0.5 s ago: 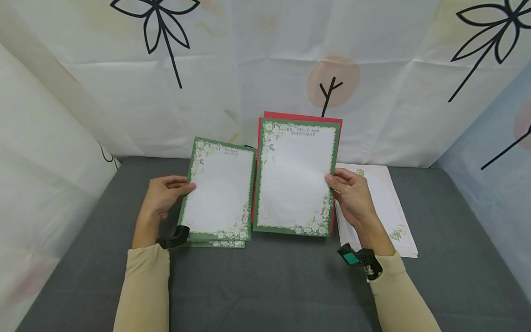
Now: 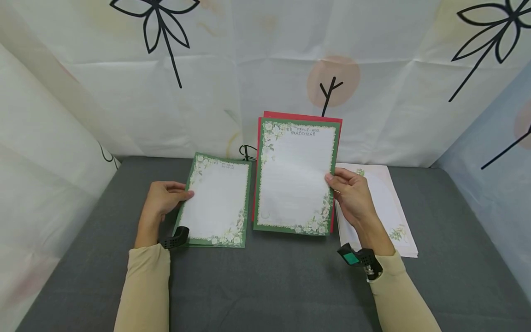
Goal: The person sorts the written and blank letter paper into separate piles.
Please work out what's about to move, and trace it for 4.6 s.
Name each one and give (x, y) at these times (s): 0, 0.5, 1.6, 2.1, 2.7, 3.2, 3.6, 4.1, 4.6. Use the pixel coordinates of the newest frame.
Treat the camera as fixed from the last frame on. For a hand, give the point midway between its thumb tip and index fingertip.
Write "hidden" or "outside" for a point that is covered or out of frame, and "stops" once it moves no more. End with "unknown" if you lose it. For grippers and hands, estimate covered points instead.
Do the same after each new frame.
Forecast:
green floral letter sheet: (296, 176) (297, 176) (293, 178) (289, 180) (287, 180) (286, 180) (281, 181) (265, 184) (245, 182)
red-bordered letter sheet: hidden hidden hidden hidden hidden hidden (324, 183) (316, 176) (304, 172)
left hand: (188, 190) (187, 192) (243, 177) (253, 183) (252, 184) (249, 182) (244, 182) (229, 181) (209, 180)

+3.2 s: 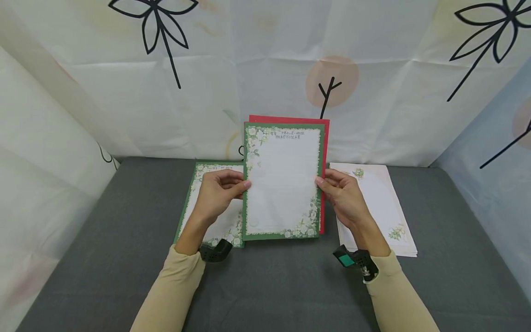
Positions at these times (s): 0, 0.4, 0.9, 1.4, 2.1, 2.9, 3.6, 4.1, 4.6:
green floral letter sheet: (283, 181) (278, 182) (262, 185) (242, 183) (225, 184) (213, 196) (210, 203) (213, 208) (213, 208)
red-bordered letter sheet: hidden (322, 185) (313, 177) (302, 173) (300, 171) (301, 170) (302, 170) (301, 170) (298, 173)
left hand: (246, 183) (241, 183) (226, 181) (206, 180) (190, 180) (182, 188) (181, 189) (189, 179) (221, 174)
right hand: (314, 176) (316, 176) (319, 173) (322, 171) stops

